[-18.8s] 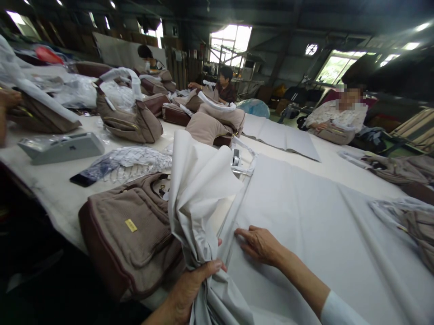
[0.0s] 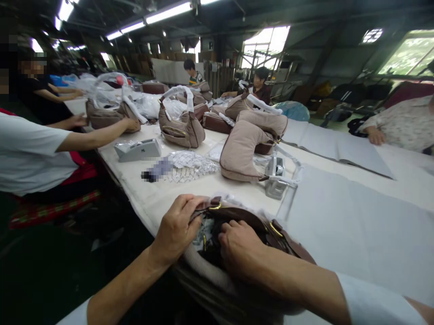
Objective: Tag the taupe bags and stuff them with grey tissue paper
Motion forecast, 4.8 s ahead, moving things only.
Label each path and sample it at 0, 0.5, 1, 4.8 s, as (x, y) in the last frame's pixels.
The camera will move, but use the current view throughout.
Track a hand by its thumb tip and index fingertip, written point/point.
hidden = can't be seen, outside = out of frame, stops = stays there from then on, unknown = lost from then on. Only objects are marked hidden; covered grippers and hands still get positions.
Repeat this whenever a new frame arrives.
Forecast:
taupe shoulder bag with gold zipper: (237, 262) (227, 242) (226, 221) (226, 221)
left hand: (199, 210)/(203, 198) (196, 187)/(188, 177) (257, 286)/(272, 258) unknown
right hand: (225, 259)/(224, 251) (335, 232)/(327, 227) outside (339, 262)/(315, 248)

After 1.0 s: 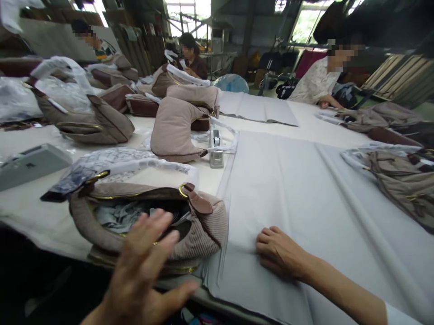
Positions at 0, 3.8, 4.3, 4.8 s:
large grey tissue paper sheets: (298, 212) hidden (203, 179) (201, 174)
right hand: (261, 261)/(262, 258) (243, 199)/(233, 196) (240, 230)/(230, 215) (240, 215)/(229, 205)

